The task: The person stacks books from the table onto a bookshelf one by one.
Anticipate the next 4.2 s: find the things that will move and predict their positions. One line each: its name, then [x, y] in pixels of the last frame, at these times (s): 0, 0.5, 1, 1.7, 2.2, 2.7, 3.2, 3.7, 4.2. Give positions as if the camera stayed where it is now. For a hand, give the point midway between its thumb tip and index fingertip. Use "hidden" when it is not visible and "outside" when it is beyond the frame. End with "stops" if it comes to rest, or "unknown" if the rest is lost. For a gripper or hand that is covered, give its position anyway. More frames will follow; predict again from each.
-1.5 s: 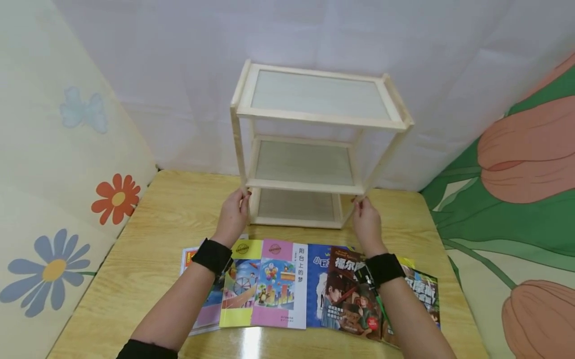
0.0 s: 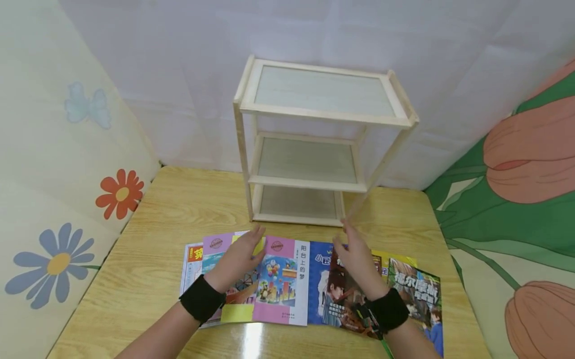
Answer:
pink and white book: [283, 279] [283, 279] [283, 279] [282, 281] [288, 287] [295, 278] [303, 273] [301, 275] [305, 263]
left hand: [257, 240] [264, 269] [259, 270] [266, 264] [267, 268] [268, 268] [272, 270] [270, 276] [281, 265]
right hand: [328, 228] [270, 302] [270, 304] [276, 306] [285, 308] [302, 290] [312, 282] [308, 281] [317, 263]

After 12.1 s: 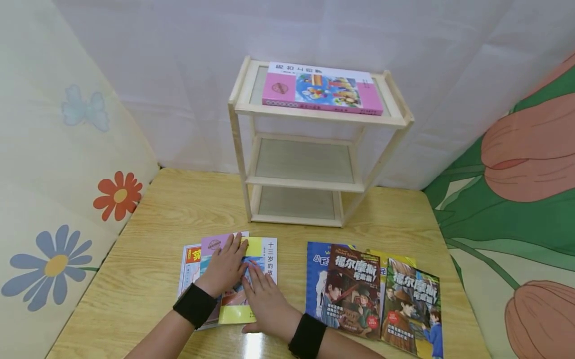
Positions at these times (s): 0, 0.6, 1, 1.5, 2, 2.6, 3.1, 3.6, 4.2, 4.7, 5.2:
yellow and white book: [249, 280] [249, 280] [255, 279] [261, 275] [261, 275] [269, 271] [275, 265] [280, 258] [283, 260] [289, 261] [293, 254]
left hand: [238, 254] [238, 254] [236, 251] [232, 257] [240, 260] [243, 258] [246, 260] [254, 255] [260, 264] [262, 264] [265, 255]
right hand: [231, 307] [233, 307] [240, 303] [248, 298] [249, 298] [267, 287] [287, 279] [288, 272] [296, 265] [304, 265] [307, 260]

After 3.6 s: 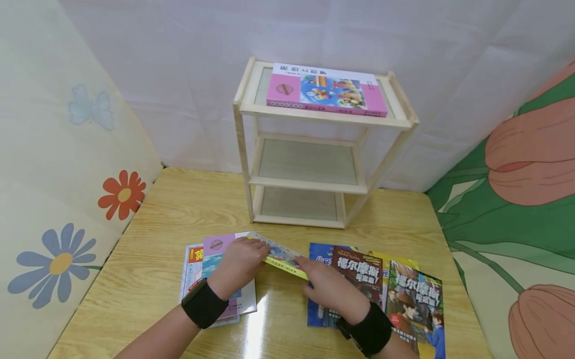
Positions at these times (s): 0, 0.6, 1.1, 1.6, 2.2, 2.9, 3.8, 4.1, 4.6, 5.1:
yellow and white book: [283, 258] [286, 261] [292, 261] [297, 254] [302, 234] [308, 200] [308, 187] [308, 186] [309, 181] [311, 174]
left hand: [257, 255] [263, 264] [264, 264] [267, 255] [273, 236] [278, 206] [281, 191] [288, 200] [290, 193] [291, 184]
right hand: [290, 273] [298, 265] [307, 265] [309, 261] [318, 242] [324, 209] [322, 196] [314, 200] [315, 194] [316, 186]

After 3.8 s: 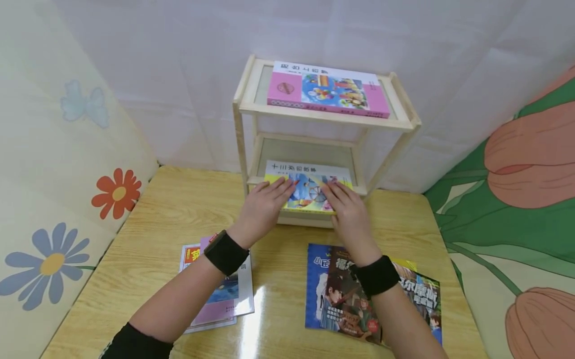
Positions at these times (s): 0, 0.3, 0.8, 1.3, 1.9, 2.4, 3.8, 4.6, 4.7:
yellow and white book: [308, 187] [308, 187] [309, 182] [310, 174] [311, 168] [311, 164] stops
left hand: [281, 192] [288, 201] [290, 194] [291, 185] unknown
right hand: [322, 197] [314, 201] [315, 195] [316, 187] [316, 179] [317, 175] [316, 169] unknown

